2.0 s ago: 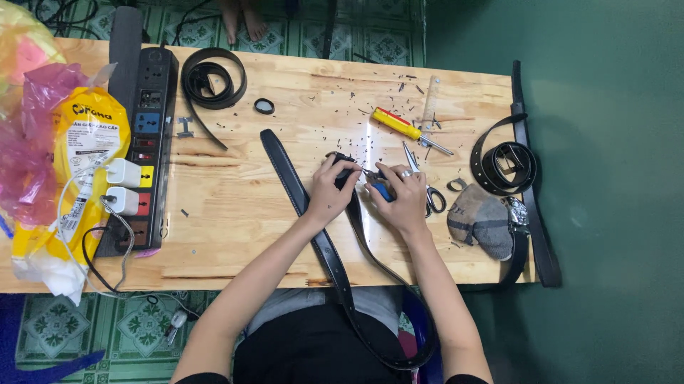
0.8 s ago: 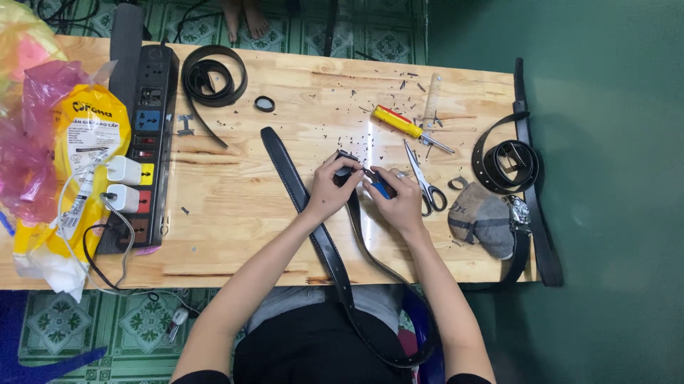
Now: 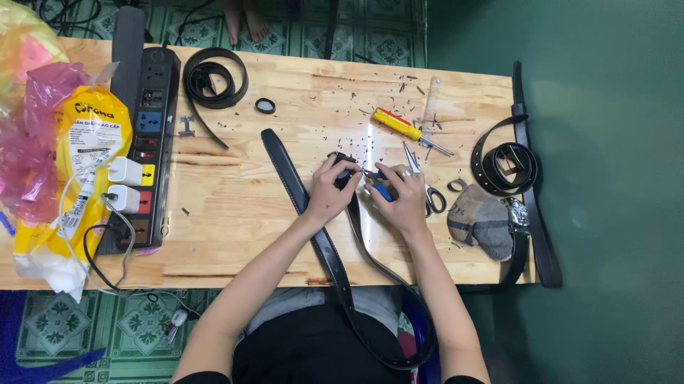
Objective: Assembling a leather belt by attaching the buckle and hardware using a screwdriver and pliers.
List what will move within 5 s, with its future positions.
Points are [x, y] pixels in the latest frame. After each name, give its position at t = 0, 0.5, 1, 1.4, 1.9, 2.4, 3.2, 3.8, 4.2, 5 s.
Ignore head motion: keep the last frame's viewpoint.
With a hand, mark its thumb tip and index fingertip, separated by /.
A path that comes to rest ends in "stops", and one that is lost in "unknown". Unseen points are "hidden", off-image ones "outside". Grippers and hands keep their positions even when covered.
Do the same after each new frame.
blue-handled pliers: [379, 186] [378, 185] [380, 186] [379, 186] [384, 185] [378, 187] [377, 186] [377, 187] [387, 183] [401, 190]
right hand: [367, 185]/[375, 164] [369, 185]/[374, 167] [366, 185]/[373, 167] [363, 186]/[370, 168] [367, 184]/[374, 169] [366, 186]/[373, 166] [366, 186]/[371, 169] [368, 185]/[372, 167] [374, 182]/[382, 160] [391, 185]/[382, 163]

